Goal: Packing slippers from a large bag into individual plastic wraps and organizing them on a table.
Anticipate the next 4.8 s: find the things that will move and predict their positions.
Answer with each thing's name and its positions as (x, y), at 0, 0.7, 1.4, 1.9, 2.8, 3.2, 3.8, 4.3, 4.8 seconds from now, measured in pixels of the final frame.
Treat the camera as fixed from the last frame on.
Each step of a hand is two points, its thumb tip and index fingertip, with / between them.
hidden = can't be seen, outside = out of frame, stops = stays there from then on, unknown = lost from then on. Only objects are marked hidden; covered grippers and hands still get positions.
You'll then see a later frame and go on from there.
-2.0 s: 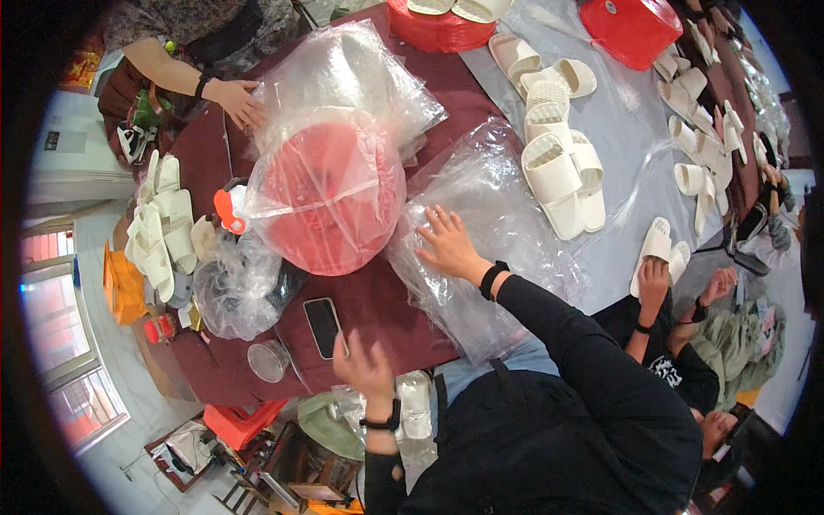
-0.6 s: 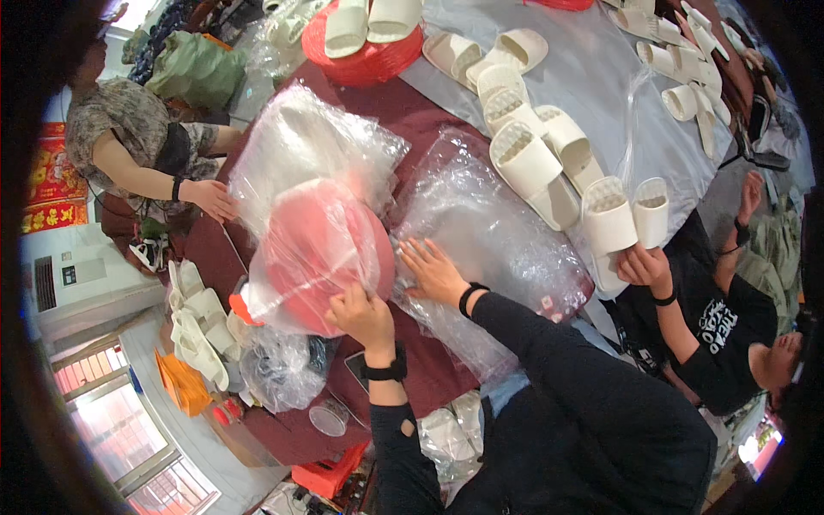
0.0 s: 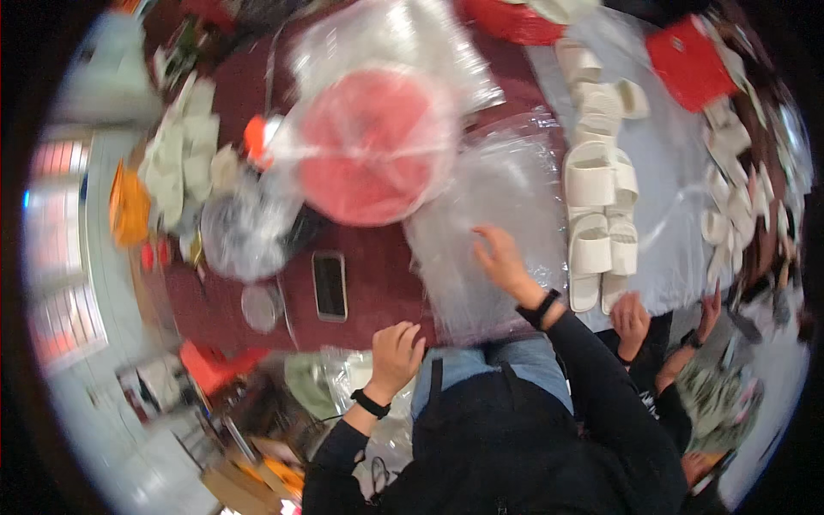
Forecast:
green woven sack of slippers: (337, 393) (372, 385) (375, 390) (366, 379) (369, 379) (373, 369) (376, 375) (369, 394) (349, 405)
left hand: (417, 341)/(410, 323) (394, 420)/(394, 432) (375, 444)/(380, 444) (371, 396)/(374, 401) (390, 418)/(385, 423) (380, 428)/(377, 428) (387, 435)/(383, 440) (371, 452)/(377, 450) (325, 481)/(331, 466)
right hand: (476, 247)/(477, 230) (436, 364)/(438, 356) (419, 359)/(426, 356) (403, 344)/(414, 351) (393, 363)/(398, 360) (445, 406)/(451, 386) (419, 347)/(396, 336) (350, 332)/(350, 337) (344, 350)/(346, 350)

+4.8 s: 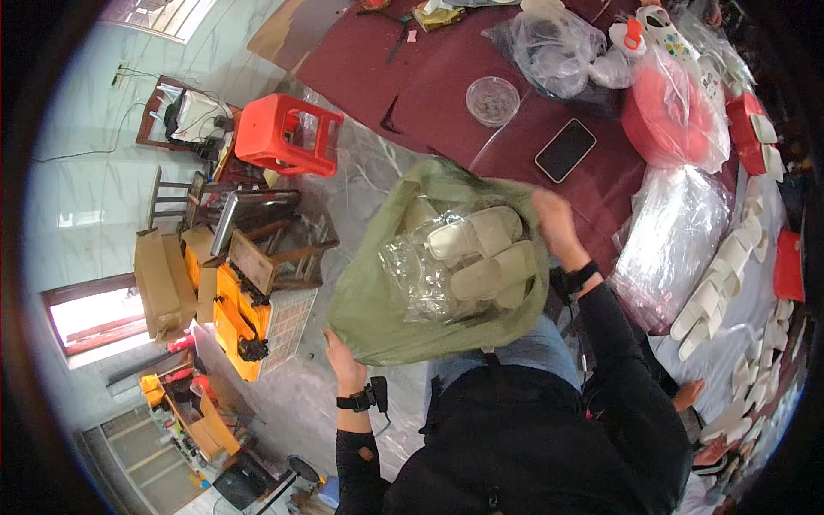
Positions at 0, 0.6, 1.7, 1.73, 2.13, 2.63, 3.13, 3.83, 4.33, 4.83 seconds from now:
green woven sack of slippers: (440, 264) (422, 262) (434, 257) (436, 262) (431, 248) (414, 249) (416, 255) (423, 302) (406, 375) (407, 485)
left hand: (327, 328)/(345, 316) (336, 292)/(328, 305) (423, 242)/(414, 238) (425, 243)/(417, 241) (409, 232)/(400, 229) (390, 243)/(389, 240) (399, 248)/(401, 248) (397, 294)/(395, 284) (406, 361)/(410, 347) (406, 486)/(404, 474)
right hand: (538, 199)/(530, 203) (511, 231)/(505, 225) (415, 333)/(423, 325) (417, 339)/(426, 331) (419, 380)/(426, 376) (437, 391)/(442, 388) (435, 353)/(435, 350) (424, 324)/(424, 326) (412, 411)/(415, 396) (376, 496)/(382, 490)

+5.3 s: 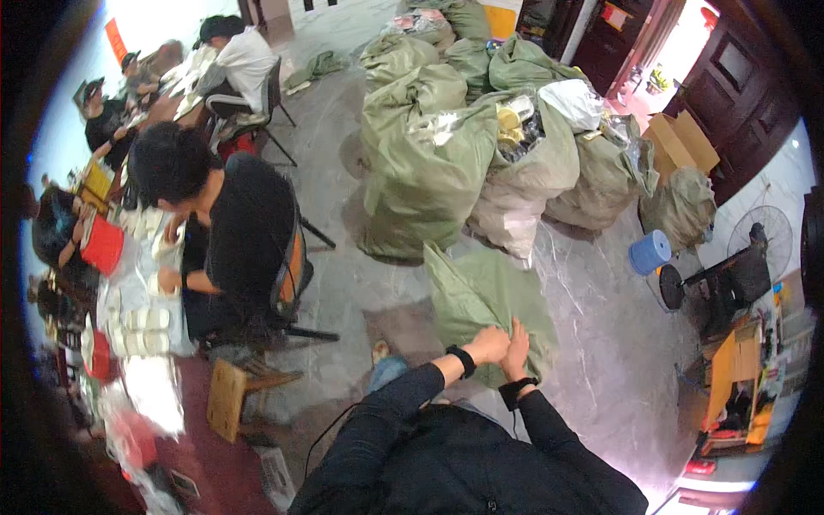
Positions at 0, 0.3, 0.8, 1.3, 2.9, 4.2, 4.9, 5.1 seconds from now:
green woven sack of slippers: (492, 309) (496, 300) (532, 325) (528, 337) (547, 345) (587, 251) (572, 226) (575, 228)
open green woven sack of wrapped slippers: (425, 180) (425, 180) (425, 180) (444, 160) (467, 198) (462, 196) (462, 189) (462, 184)
left hand: (505, 345)/(498, 347) (449, 270)/(451, 269) (434, 196)/(425, 173) (419, 185)/(418, 184) (522, 209)/(515, 216) (503, 242)/(497, 253) (512, 236)/(505, 248) (511, 230)/(504, 241)
right hand: (496, 346)/(515, 323) (537, 323)/(543, 324) (589, 373)/(588, 372) (568, 387)/(576, 389) (588, 382)/(594, 381) (635, 254)/(634, 256) (601, 207)/(600, 210) (596, 203)/(598, 206)

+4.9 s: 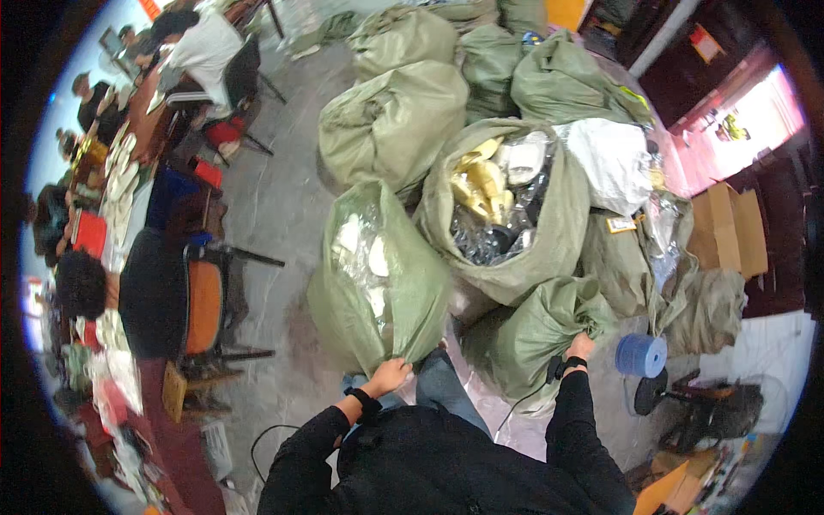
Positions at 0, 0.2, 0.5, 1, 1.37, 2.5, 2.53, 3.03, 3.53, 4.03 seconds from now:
green woven sack of slippers: (534, 335) (537, 341) (522, 349) stops
open green woven sack of wrapped slippers: (377, 281) (375, 276) (366, 285) (339, 316) (313, 330) (262, 205) (264, 203) (237, 155) (251, 159) (251, 149)
left hand: (411, 364)/(403, 369) (409, 361)/(402, 364) (400, 368)/(393, 371) (347, 418)/(340, 411) (303, 403)/(295, 391) (254, 275)/(257, 264) (254, 273)/(256, 263) (225, 222)/(231, 214) (239, 197)/(241, 199) (236, 194)/(232, 194)
right hand: (583, 327)/(582, 326) (578, 321)/(583, 320) (523, 294)/(551, 276) (371, 261)/(395, 249) (359, 270)/(371, 277) (318, 127)/(309, 132) (319, 125)/(310, 131) (295, 90)/(287, 95) (292, 99)/(293, 107) (302, 116)/(299, 117)

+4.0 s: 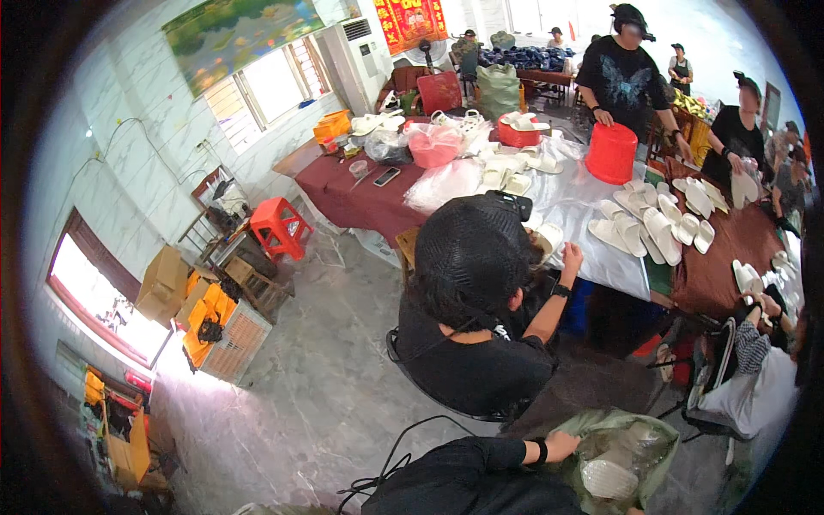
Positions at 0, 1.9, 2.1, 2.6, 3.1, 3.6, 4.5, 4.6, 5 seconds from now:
open green woven sack of wrapped slippers: (615, 461) (655, 474) (653, 473) (663, 459) (655, 460) (647, 478) (686, 494) (697, 492) (700, 475)
left hand: (565, 449)/(571, 441) (637, 439)/(643, 429) (636, 445)/(647, 437) (620, 459)/(624, 454) (603, 470)/(600, 469) (591, 447)/(588, 435) (650, 485)/(643, 484) (663, 481)/(655, 481) (669, 458)/(660, 454)
right hand: (616, 514)/(623, 506) (667, 502)/(660, 506) (661, 501)/(654, 505) (669, 427)/(663, 431) (657, 510)/(656, 511) outside unknown

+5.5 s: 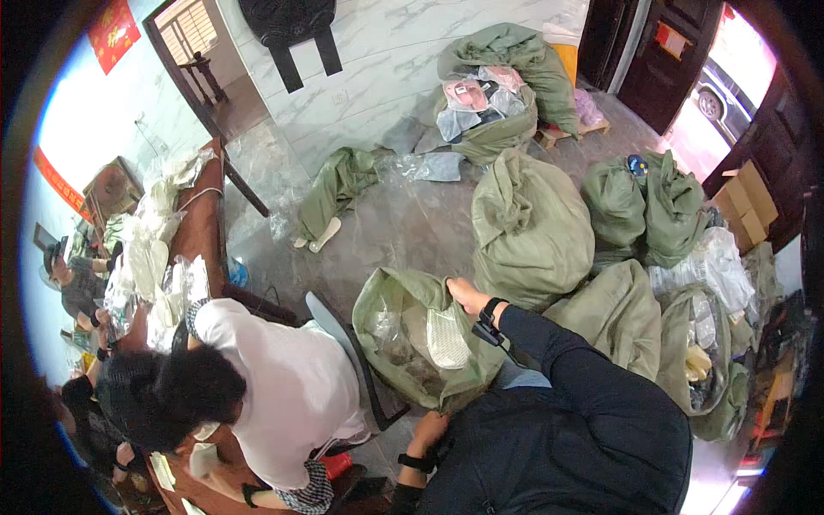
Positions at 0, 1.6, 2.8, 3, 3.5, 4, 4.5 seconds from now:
open green woven sack of wrapped slippers: (425, 337) (402, 244) (511, 211) (517, 204) (517, 204) (517, 204) hidden
white slippers in clear plastic wrap: (322, 234) (322, 234) (322, 234) (322, 234) (322, 234) (322, 234) (299, 241)
left hand: (448, 410)/(440, 420) (393, 228)/(388, 237) (446, 166)/(451, 169) (371, 180)/(372, 185) (318, 233)/(319, 239) (325, 252)/(323, 261) (312, 243)/(295, 253)
right hand: (448, 282)/(444, 290) (446, 163)/(445, 168) (537, 141)/(542, 136) (420, 132)/(415, 124) (356, 173)/(349, 172) (356, 186)/(355, 186) (358, 189)/(358, 188)

